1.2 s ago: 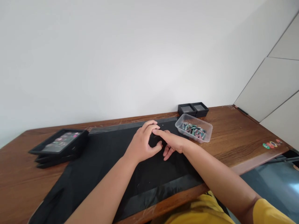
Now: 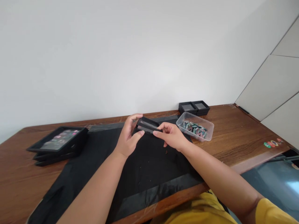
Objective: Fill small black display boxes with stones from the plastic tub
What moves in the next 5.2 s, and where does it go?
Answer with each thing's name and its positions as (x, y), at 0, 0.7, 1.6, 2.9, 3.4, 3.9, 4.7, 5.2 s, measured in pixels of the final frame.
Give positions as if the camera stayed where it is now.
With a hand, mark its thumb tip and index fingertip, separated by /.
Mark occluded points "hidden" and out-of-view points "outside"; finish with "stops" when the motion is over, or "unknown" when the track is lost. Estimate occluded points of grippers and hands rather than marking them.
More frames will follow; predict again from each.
small black hinged display box: (149, 126) (153, 137) (157, 139) stops
teal stone: hidden hidden hidden (169, 124) (163, 130) (163, 130) (167, 127) (164, 130)
left hand: (143, 129)/(142, 117) (149, 143)/(144, 126) (151, 138)/(143, 128) (147, 124)/(139, 113) (160, 136)/(161, 128) (161, 134)/(163, 130) (157, 136)/(152, 137) (150, 137)/(146, 139)
right hand: (152, 131)/(157, 132) (158, 124)/(160, 127) (188, 128)/(182, 125) (170, 125)/(169, 125) (163, 131)/(162, 133) (162, 133)/(162, 141) (165, 129)/(161, 135) (162, 134)/(161, 142)

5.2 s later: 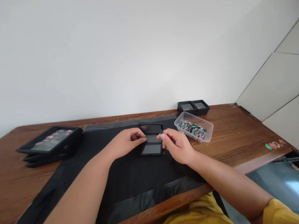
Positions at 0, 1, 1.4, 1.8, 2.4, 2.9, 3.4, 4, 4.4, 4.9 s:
silver-studded dark stone: hidden hidden (156, 145) (154, 146) (154, 150) (153, 152) hidden hidden hidden (150, 144)
left hand: (147, 138)/(143, 140) (152, 138)/(150, 144) (154, 143)/(153, 143) (156, 145)/(154, 148) (151, 150)/(152, 153) (153, 155)/(151, 153) (156, 146)/(153, 148) (153, 145)/(150, 148) (150, 144)/(148, 144) (149, 146)/(151, 141)

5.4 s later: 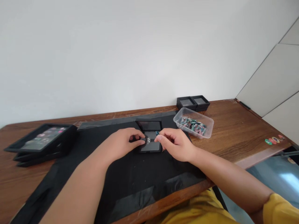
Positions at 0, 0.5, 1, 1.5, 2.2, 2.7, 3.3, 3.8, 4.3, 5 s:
teal stone: (157, 133) (157, 134) (156, 136) (153, 138) (155, 140) (157, 142) (158, 141) (157, 138) (155, 140) (153, 141)
left hand: (145, 140)/(144, 140) (144, 132)/(143, 136) (145, 137)/(144, 137) (145, 140)/(144, 140) (151, 142)/(138, 146) (148, 140)/(135, 144) (147, 143)/(141, 149) (142, 141)/(139, 142) (145, 141)/(142, 144) (149, 142)/(150, 138)
right hand: (156, 137)/(157, 145) (157, 137)/(161, 144) (157, 139)/(156, 139) (156, 139)/(152, 139) (157, 137)/(153, 138) (158, 143)/(157, 141) (156, 146)/(158, 139) (158, 140)/(157, 136) (155, 144)/(157, 144) (154, 145)/(154, 138)

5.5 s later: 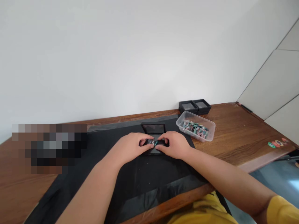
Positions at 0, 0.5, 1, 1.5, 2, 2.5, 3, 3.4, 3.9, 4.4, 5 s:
shiny pink stone: hidden hidden hidden hidden hidden hidden hidden hidden (185, 119) (160, 138) (162, 135)
left hand: (152, 143)/(153, 141) (148, 145)/(150, 138) (150, 141)/(150, 137) (152, 141)/(151, 138) (151, 141)/(150, 139) (148, 142)/(148, 137) (150, 142)/(149, 141) (150, 141)/(150, 140) (150, 140)/(150, 140) (154, 142)/(152, 138) (161, 138)/(161, 136)
right hand: (157, 147)/(157, 141) (156, 147)/(158, 142) (156, 144)/(159, 144) (154, 146)/(156, 146) (154, 146)/(156, 144) (166, 134)/(165, 136) (188, 127)/(188, 124) (187, 129)/(189, 129) (185, 118)/(186, 120) (161, 139)/(159, 140) (162, 132)/(167, 138)

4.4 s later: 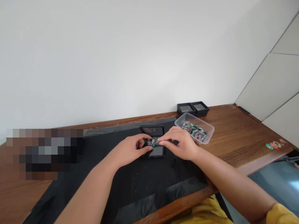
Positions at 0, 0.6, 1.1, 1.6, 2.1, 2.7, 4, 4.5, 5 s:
shiny pink stone: (158, 142) (160, 138) (160, 139) (160, 142) (159, 137) (160, 140) (160, 136) stops
left hand: (152, 146)/(150, 142) (159, 142)/(159, 139) (158, 139)/(159, 138) (162, 144)/(161, 142) (157, 137)/(160, 133) (161, 143)/(161, 139) (159, 137)/(160, 137) (157, 136)/(161, 135) (157, 138)/(158, 126)
right hand: (158, 143)/(156, 143) (160, 135)/(165, 142) (160, 135)/(164, 142) (160, 135)/(167, 143) (159, 141)/(162, 144) (159, 141)/(162, 144) (161, 139)/(161, 140) (158, 138)/(160, 141) (160, 137)/(164, 142)

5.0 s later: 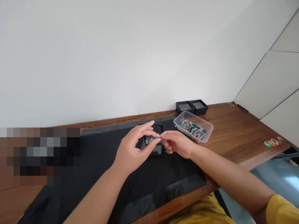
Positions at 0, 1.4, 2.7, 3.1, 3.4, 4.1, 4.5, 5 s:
shiny pink stone: (159, 136) (157, 134) (160, 141) (160, 141) (160, 140) (159, 137) (157, 145) (146, 144)
left hand: (156, 137)/(156, 125) (155, 135)/(156, 132) (158, 141)/(159, 123) (158, 141)/(158, 122) (158, 141)/(160, 124) (161, 145)/(161, 129) (156, 142)/(156, 126) (133, 124)/(152, 128)
right hand: (159, 136)/(163, 140) (158, 136)/(156, 135) (158, 141)/(161, 144) (158, 142)/(160, 145) (157, 141)/(160, 146) (159, 137)/(157, 141) (162, 131)/(156, 138) (158, 138)/(157, 142)

